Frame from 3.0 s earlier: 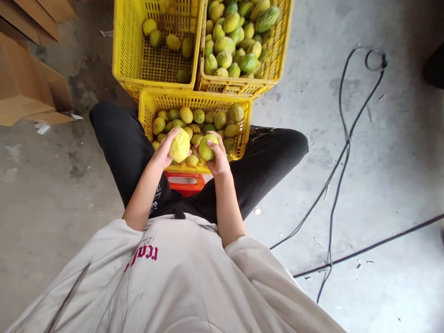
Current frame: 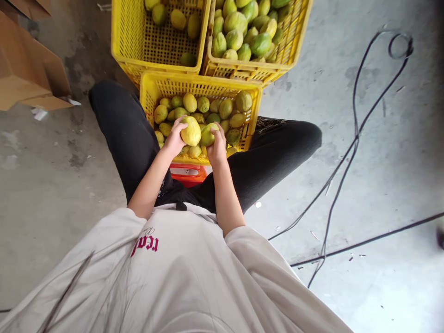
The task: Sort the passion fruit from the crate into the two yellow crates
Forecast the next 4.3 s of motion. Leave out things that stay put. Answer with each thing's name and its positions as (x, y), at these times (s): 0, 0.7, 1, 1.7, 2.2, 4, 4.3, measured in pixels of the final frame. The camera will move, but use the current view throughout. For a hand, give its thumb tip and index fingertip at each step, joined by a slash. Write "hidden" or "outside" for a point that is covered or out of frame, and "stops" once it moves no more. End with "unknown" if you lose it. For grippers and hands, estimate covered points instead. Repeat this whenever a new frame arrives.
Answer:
left hand: (186, 121)/(189, 115) (197, 122)/(194, 114) (195, 121)/(188, 117) (196, 122)/(193, 115) (198, 120)/(194, 108) (184, 116)/(181, 119) (197, 121)/(194, 119)

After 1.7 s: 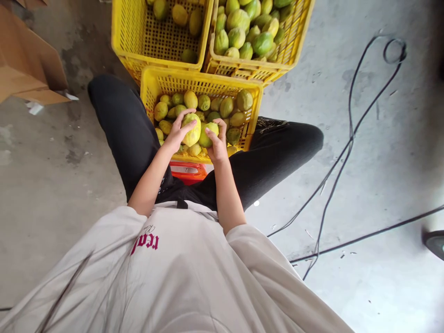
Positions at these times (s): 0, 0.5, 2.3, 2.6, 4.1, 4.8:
left hand: (197, 120)/(194, 112) (199, 117)/(196, 105) (185, 113)/(182, 116) (198, 118)/(195, 117) (185, 120)/(183, 122) (198, 115)/(193, 118)
right hand: (204, 127)/(212, 124) (212, 124)/(209, 120) (210, 119)/(209, 122) (205, 124)/(207, 120) (208, 121)/(207, 124) (201, 127)/(204, 127)

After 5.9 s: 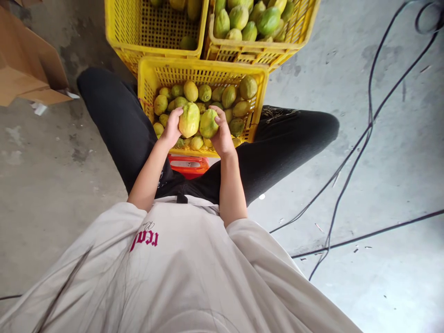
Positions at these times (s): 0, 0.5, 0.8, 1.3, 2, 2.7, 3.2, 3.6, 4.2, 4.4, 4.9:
smaller green-yellow fruit: (209, 123) (206, 124) (214, 125) (216, 123) (221, 123) (225, 120) (215, 125) (218, 123) (223, 118) (220, 127) (215, 129)
left hand: (183, 108)/(193, 104) (189, 107)/(194, 101) (197, 112)/(194, 103) (186, 108)/(196, 97) (188, 97)/(202, 105) (184, 100)/(202, 104) (177, 89)/(205, 104) unknown
right hand: (213, 113)/(209, 111) (205, 123)/(207, 110) (204, 126)/(209, 111) (226, 115)/(219, 109) (220, 110)/(209, 111) (236, 116)/(210, 112) (221, 107)/(207, 107) (221, 104)/(203, 106) (239, 109)/(223, 113) (235, 109)/(222, 113) (224, 106)/(216, 116)

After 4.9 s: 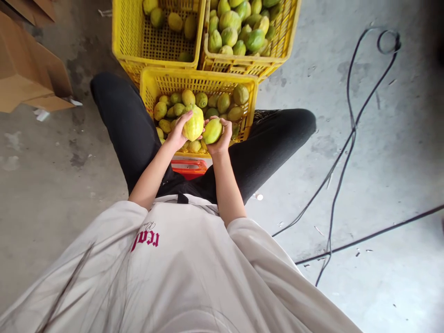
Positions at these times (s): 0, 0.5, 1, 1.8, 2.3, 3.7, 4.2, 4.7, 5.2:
large yellow ridged fruit: (194, 123) (193, 122) (189, 117) (186, 123) (189, 124) (184, 129) (186, 139) stops
smaller green-yellow fruit: (212, 131) (211, 131) (214, 125) (207, 124) (213, 126) (207, 128) (206, 140) (206, 143) (209, 140)
left hand: (187, 112)/(198, 114) (186, 111)/(198, 112) (179, 104)/(191, 103) (180, 109)/(184, 104) (186, 113)/(189, 106) (178, 121)/(180, 111) (186, 131)/(186, 123) (180, 136)/(184, 129) (182, 130)/(192, 132)
right hand: (219, 110)/(212, 119) (218, 112)/(213, 118) (222, 108)/(211, 112) (214, 112)/(209, 115) (219, 114)/(210, 117) (214, 124)/(208, 123) (209, 135)/(210, 133) (214, 138)/(212, 134) (210, 131)/(207, 133)

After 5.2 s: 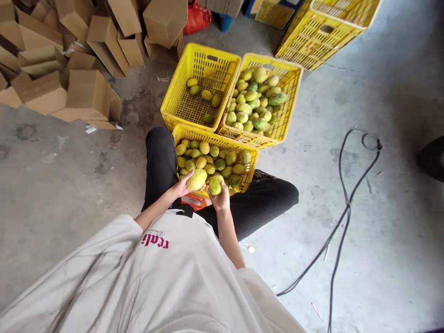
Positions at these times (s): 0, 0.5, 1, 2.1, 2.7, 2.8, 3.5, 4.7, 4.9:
large yellow ridged fruit: (196, 179) (196, 179) (197, 180) (192, 171) (192, 174) (191, 174) (193, 173) (190, 170) (191, 169)
left hand: (196, 170)/(204, 173) (192, 171)/(200, 168) (195, 169)/(202, 171) (191, 162)/(197, 160) (194, 165)/(197, 165) (194, 165)/(195, 166) (191, 164)/(196, 165) (189, 163)/(194, 162) (186, 161)/(196, 160)

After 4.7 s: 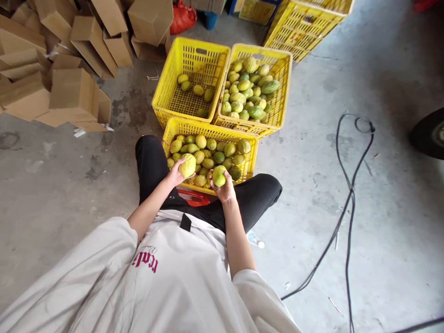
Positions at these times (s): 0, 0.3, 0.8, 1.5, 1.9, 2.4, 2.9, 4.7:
left hand: (186, 158)/(191, 157) (183, 155)/(192, 154) (187, 157)/(193, 156) (187, 162)/(196, 156) (190, 162)/(193, 156) (190, 160)/(194, 160) (186, 163)/(187, 163) (154, 138)/(162, 134)

